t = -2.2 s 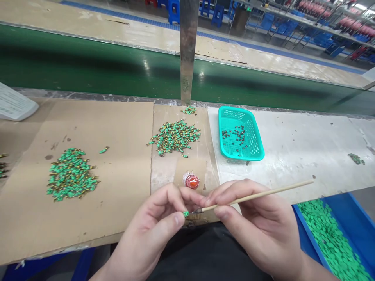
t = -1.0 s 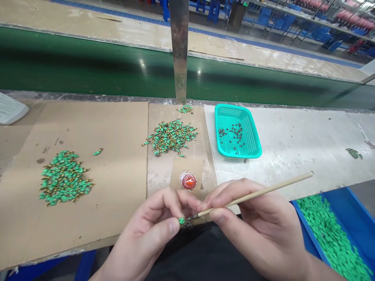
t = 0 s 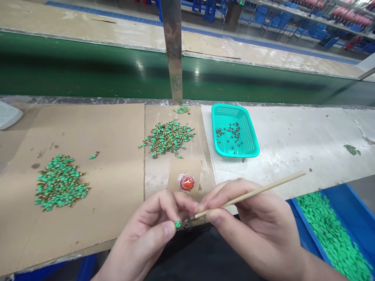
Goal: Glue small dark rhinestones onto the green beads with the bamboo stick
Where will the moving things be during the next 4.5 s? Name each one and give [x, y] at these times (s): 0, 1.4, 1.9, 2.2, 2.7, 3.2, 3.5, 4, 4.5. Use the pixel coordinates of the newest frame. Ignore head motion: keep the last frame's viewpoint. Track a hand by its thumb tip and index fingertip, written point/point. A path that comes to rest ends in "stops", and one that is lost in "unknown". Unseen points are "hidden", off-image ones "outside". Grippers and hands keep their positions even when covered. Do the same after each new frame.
bamboo stick brush: [245, 197] [285, 135] [234, 139] [235, 140] [243, 193] [236, 208] [231, 220] [230, 223] [240, 216]
green bead: [178, 225] hidden hidden hidden [177, 215] [186, 217] [189, 218] stops
small dark rhinestone: hidden hidden hidden hidden [206, 193] [201, 210] [195, 215] stops
right hand: [205, 212]/[207, 214] [264, 117]/[248, 128] [223, 142]/[225, 141] [226, 140]/[226, 144] [206, 191]/[205, 198] [196, 209]/[202, 212] [196, 213]/[198, 218] [198, 220]/[196, 225] [199, 217]/[198, 218]

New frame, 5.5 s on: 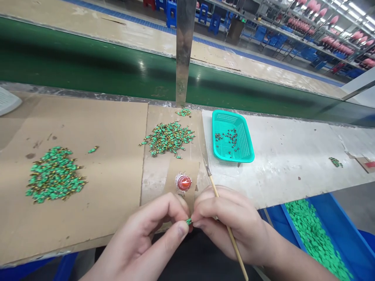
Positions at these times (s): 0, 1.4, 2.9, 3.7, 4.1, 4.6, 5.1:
bamboo stick brush: [226, 221] [243, 214] [237, 227] [271, 223] [253, 213] [243, 202] [232, 172]
green bead: [189, 222] [161, 187] [193, 235] hidden hidden hidden hidden
green bead: [93, 150] [93, 150] [93, 150] hidden hidden [113, 178] [153, 204]
left hand: [185, 215]/[182, 234] [167, 188]/[167, 198] [197, 228]/[184, 259] [132, 139]/[127, 134] [111, 147]/[107, 142] [119, 177]/[114, 178] [159, 202]/[150, 207]
right hand: [193, 223]/[191, 232] [211, 203]/[211, 210] [197, 227]/[198, 247] [256, 200]/[228, 204] [231, 194]/[220, 203] [220, 187]/[213, 191] [220, 172]/[211, 175]

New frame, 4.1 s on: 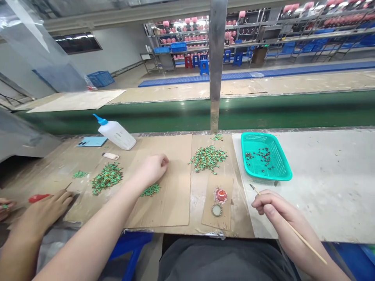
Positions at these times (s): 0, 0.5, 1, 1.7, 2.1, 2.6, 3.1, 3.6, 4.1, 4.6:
bamboo stick brush: [288, 223] [278, 214] [262, 183] [250, 183] [251, 183] [254, 188] [261, 202] [263, 204] stops
green bead: hidden [181, 179] [203, 196] [209, 199] [209, 198] [213, 200] [219, 208] [220, 209] [219, 213] [220, 213]
left hand: [172, 164]/[170, 160] [183, 179]/[177, 182] [205, 198]/[199, 204] [210, 201]/[206, 210] [210, 200]/[207, 209] [214, 201]/[210, 214] [221, 211]/[215, 222] [220, 211]/[216, 221] [218, 215]/[214, 225] [218, 215]/[216, 224]
right hand: [262, 201]/[254, 211] [252, 196]/[247, 200] [250, 182]/[244, 187] [235, 186]/[237, 188] [235, 186]/[238, 188] [239, 188]/[244, 193] [238, 209]/[242, 207] [236, 213]/[237, 210] [236, 213]/[239, 211] [236, 214]/[239, 214]

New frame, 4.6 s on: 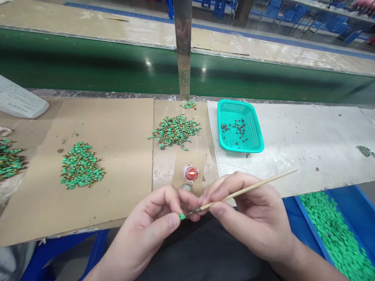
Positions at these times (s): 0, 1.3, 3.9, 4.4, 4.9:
bamboo stick brush: [241, 192] [242, 193] [260, 143] [242, 203] [239, 213]
green bead: [182, 216] [182, 219] hidden [189, 200] [195, 205]
small dark rhinestone: hidden hidden hidden [203, 198] [198, 207]
right hand: [206, 207]/[211, 210] [205, 209]/[210, 214] [227, 134]/[229, 140] [204, 197]/[205, 204] [203, 205]/[201, 214]

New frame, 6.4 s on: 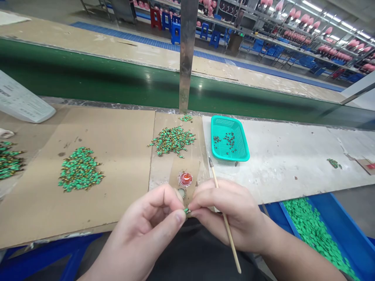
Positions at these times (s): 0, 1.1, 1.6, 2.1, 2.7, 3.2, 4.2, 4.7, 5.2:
bamboo stick brush: [224, 213] [220, 201] [231, 193] [253, 187] [246, 194] [227, 170] [216, 168] [213, 167] [218, 171]
green bead: [186, 211] [187, 198] hidden hidden hidden hidden hidden hidden hidden
green bead: hidden hidden hidden hidden hidden [152, 180] [160, 198] [161, 197] [169, 192]
left hand: [191, 204]/[178, 226] [184, 190]/[177, 208] [178, 146]/[174, 147] [73, 151]/[64, 144] [101, 150]/[99, 143] [152, 180]/[147, 180] [160, 197]/[156, 201] [161, 195]/[158, 202] [175, 191]/[169, 203]
right hand: [191, 211]/[189, 221] [196, 196]/[193, 200] [213, 185]/[211, 192] [239, 171]/[226, 180] [227, 179]/[219, 185] [212, 169]/[207, 172] [203, 169]/[206, 172] [200, 167]/[205, 171] [205, 171]/[208, 176]

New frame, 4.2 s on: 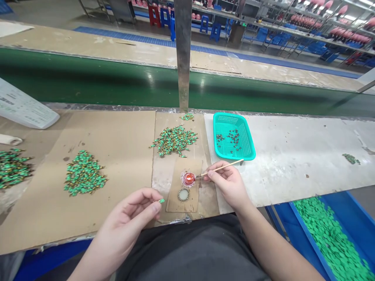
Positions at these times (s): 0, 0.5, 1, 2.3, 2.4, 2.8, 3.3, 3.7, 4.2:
bamboo stick brush: [219, 169] [216, 167] [221, 172] [228, 193] [229, 193] [228, 194] [229, 194] [229, 195] [235, 197]
green bead: [162, 201] [163, 200] [170, 196] [179, 211] [179, 212] [178, 216] stops
left hand: [161, 201]/[159, 204] [163, 199]/[161, 204] [175, 195]/[171, 207] [181, 207]/[178, 219] [180, 207]/[178, 219] [180, 211]/[179, 220] [178, 211]/[177, 221] [179, 212]/[177, 223] [182, 208]/[179, 220]
right hand: [205, 170]/[209, 172] [203, 168]/[208, 172] [207, 173]/[211, 177] [202, 204]/[207, 205] [203, 205]/[207, 206] [204, 205]/[209, 206] [203, 205]/[209, 207] [203, 205]/[210, 208] [201, 210]/[206, 213]

